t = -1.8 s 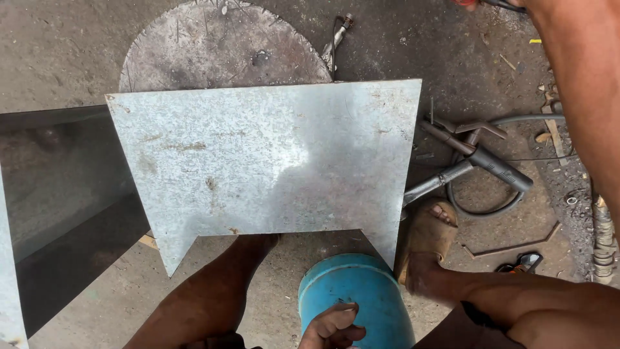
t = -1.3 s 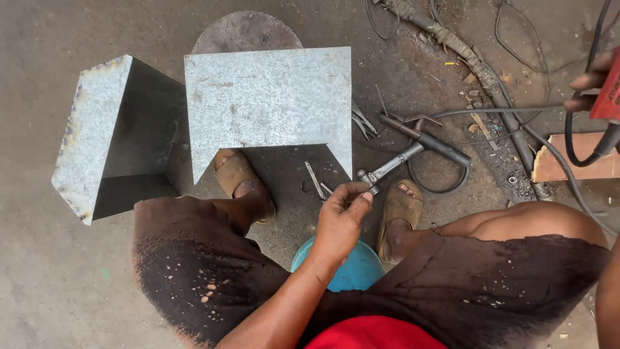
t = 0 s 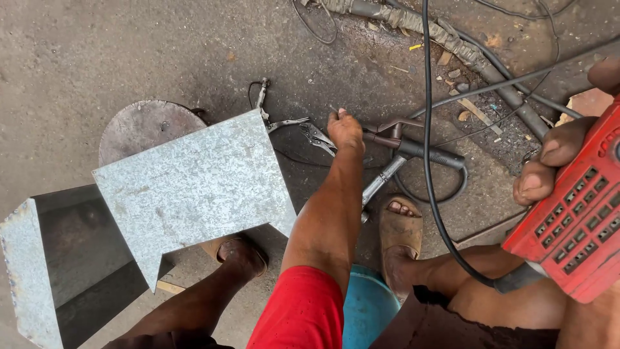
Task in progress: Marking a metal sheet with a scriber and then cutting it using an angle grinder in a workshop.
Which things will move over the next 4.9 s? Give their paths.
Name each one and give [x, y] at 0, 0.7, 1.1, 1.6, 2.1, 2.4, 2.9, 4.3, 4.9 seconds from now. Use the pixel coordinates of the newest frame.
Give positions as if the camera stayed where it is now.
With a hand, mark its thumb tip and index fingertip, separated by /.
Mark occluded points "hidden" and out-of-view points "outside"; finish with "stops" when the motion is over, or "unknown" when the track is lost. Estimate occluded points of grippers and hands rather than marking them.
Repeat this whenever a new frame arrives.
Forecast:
red angle grinder with yellow disc: [586, 199] [528, 158] [413, 329] [370, 170] [361, 146] [355, 180] [347, 175] [338, 175] [337, 173]
welding electrode holder: [407, 146] [379, 179] stops
left hand: [342, 108]/[336, 108] [444, 268]/[442, 192] outside/[364, 264] [362, 276]/[356, 220] [248, 240]/[234, 215] [205, 203]/[169, 177] [205, 165]/[158, 152] [219, 161]/[164, 155] [216, 162]/[164, 154]
right hand: outside/[602, 75] [573, 130]/[512, 108] outside/[404, 266] [354, 190]/[364, 170] [339, 172]/[363, 134] [342, 211]/[364, 143] [335, 206]/[358, 135] [332, 206]/[342, 137] [332, 205]/[341, 137]

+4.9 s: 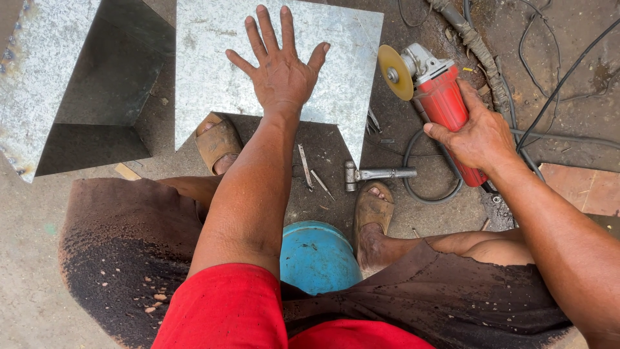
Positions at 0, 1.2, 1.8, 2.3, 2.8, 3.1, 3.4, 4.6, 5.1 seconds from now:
red angle grinder with yellow disc: [443, 104] [447, 99] [442, 100] [441, 92] [441, 90] [439, 89] [440, 87] [438, 80] [437, 78]
right hand: [428, 127]/[460, 76] [430, 124]/[464, 75] [427, 124]/[461, 75] [426, 117]/[461, 67] [426, 116]/[461, 66] [425, 116]/[460, 65] [425, 114]/[458, 64] [425, 108]/[458, 55] [423, 105]/[456, 54]

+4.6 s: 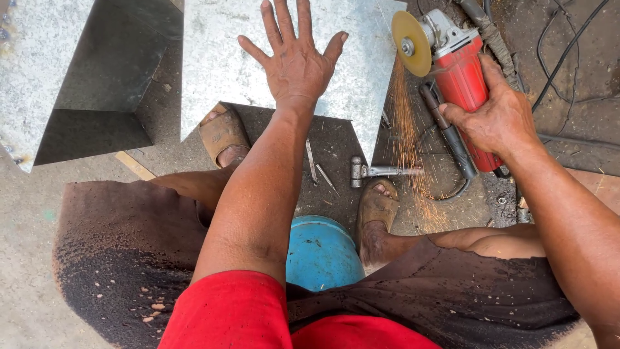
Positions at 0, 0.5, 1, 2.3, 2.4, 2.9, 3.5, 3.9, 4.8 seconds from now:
red angle grinder with yellow disc: [461, 79] [460, 76] [459, 70] [455, 61] [454, 60] [453, 59] [451, 57] [450, 57] [448, 51]
right hand: [445, 107]/[485, 52] [444, 104]/[482, 51] [441, 100]/[473, 45] [436, 91]/[464, 41] [436, 90]/[465, 39] [435, 89]/[466, 37] [435, 87]/[463, 34] [433, 87]/[459, 36] [431, 80]/[456, 32]

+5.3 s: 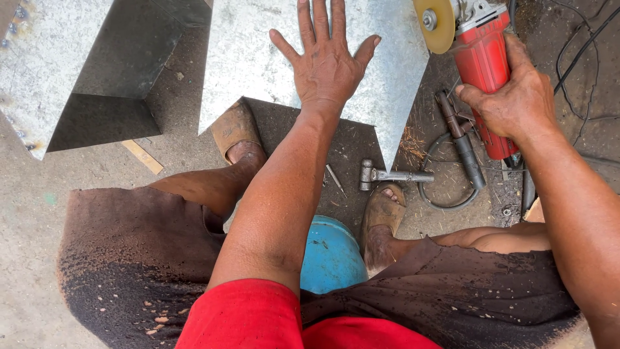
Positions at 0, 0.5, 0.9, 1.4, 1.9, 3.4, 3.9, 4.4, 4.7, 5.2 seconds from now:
notched galvanized metal sheet: [318, 51] [318, 53] [317, 51] [322, 55] [335, 58] [344, 72] [352, 60] [341, 48] [341, 52] [344, 36]
red angle grinder with yellow disc: [482, 59] [485, 51] [493, 53] [522, 140] outside [595, 88] [550, 74] [515, 73] [523, 56] [539, 44]
left hand: [380, 40]/outside [380, 42]/outside [377, 43]/outside [355, 67]/[343, 49] [354, 108]/[353, 122] [304, 89]/[273, 97] [287, 76]/[261, 69] [380, 12]/outside [387, 13]/outside [388, 7]/outside
right hand: [462, 89]/[493, 41] [466, 85]/[509, 24] [474, 91]/[511, 25] [499, 156]/[534, 117] outside [559, 106]/outside [521, 97]/[571, 48] [490, 98]/[529, 48] [498, 83]/[544, 23] [516, 72]/[554, 18]

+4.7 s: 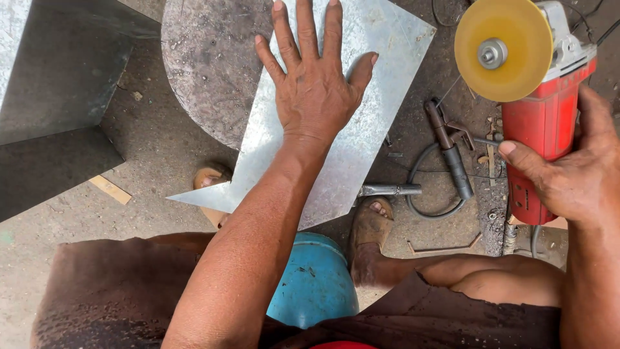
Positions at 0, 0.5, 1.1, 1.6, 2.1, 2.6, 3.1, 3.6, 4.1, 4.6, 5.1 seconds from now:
notched galvanized metal sheet: [326, 97] [329, 83] [321, 84] [323, 93] stops
red angle grinder with yellow disc: [539, 116] [560, 109] [553, 106] [544, 113] [538, 110] [531, 114] [529, 112] [531, 113] [541, 110] [534, 109] [531, 111]
right hand: [507, 143]/[567, 80] [531, 140]/[580, 76] [528, 140]/[573, 69] [523, 145]/[556, 73] [516, 145]/[548, 76] [511, 149]/[543, 82] [510, 146]/[541, 79] [509, 147]/[542, 81] [517, 144]/[550, 77] [515, 146]/[542, 80] [513, 146]/[547, 78]

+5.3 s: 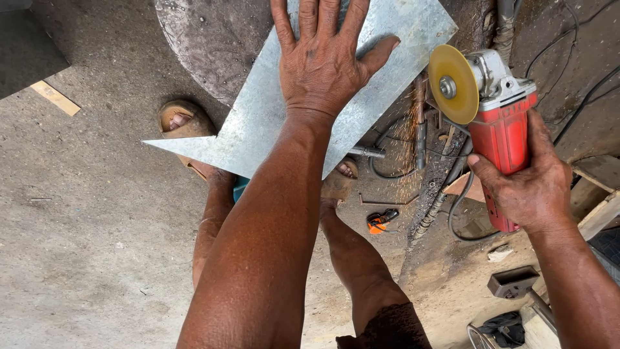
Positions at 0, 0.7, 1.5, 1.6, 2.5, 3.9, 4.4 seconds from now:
red angle grinder with yellow disc: [501, 135] [504, 121] [505, 108] [505, 108] [505, 102] [503, 118] [498, 112]
right hand: [475, 160]/[526, 108] [477, 147]/[529, 92] [475, 137]/[525, 82] [475, 136]/[525, 81] [474, 131]/[529, 72] [471, 142]/[522, 91] [471, 137]/[523, 83]

